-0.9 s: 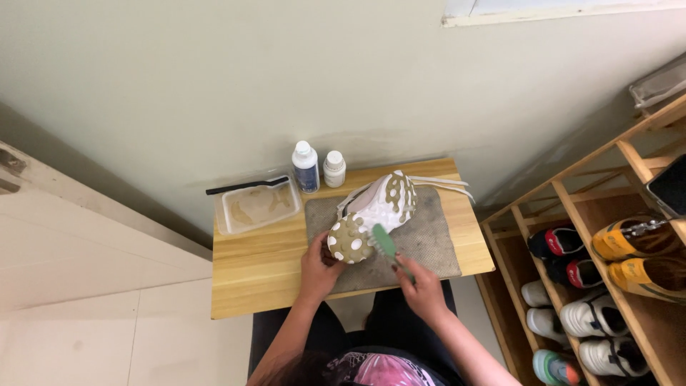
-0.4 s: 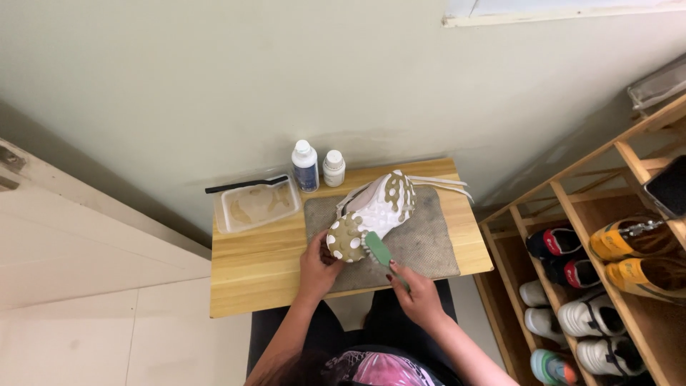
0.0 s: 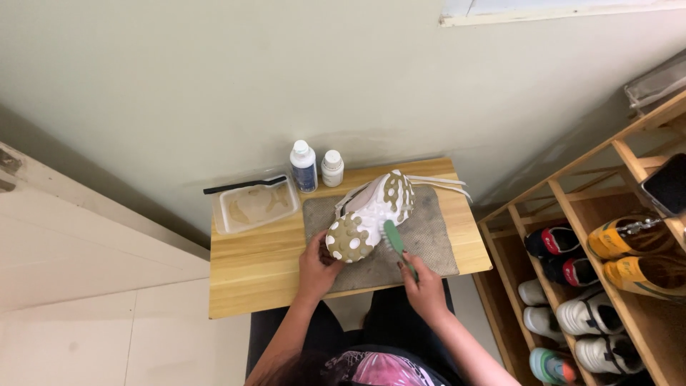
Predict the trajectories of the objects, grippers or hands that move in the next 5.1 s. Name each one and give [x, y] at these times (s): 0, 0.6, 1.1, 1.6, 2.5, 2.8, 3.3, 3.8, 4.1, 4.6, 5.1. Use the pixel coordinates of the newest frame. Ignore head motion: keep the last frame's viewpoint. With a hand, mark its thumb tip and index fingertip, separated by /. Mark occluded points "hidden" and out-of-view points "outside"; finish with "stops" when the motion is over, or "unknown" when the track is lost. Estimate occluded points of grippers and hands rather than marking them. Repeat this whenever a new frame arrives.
green scrub brush: [398, 246] [398, 247] [401, 251] [389, 256] [394, 235] [394, 229] [383, 231] [376, 232] [372, 231] [380, 225] [384, 221]
right hand: [403, 269]/[402, 256] [405, 272]/[405, 259] [406, 274]/[405, 261] [397, 279]/[396, 265] [400, 258]/[398, 245] [400, 252]/[397, 240] [388, 253]/[387, 242] [384, 252]/[381, 241] [379, 251]/[377, 240] [387, 248]/[383, 235] [390, 243]/[388, 230]

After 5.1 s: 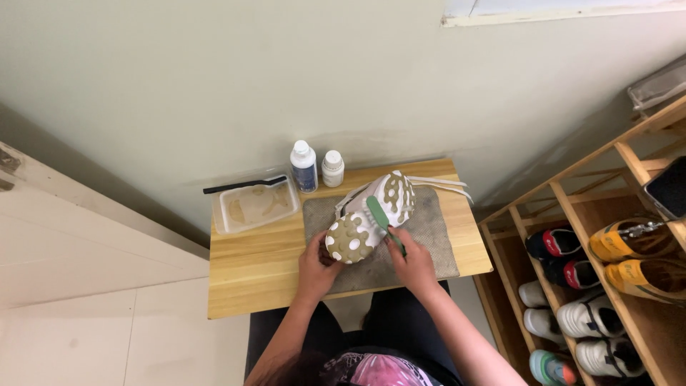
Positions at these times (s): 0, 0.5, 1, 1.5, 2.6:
green scrub brush: [384, 223] [378, 224] [369, 228] [371, 228] [374, 221]

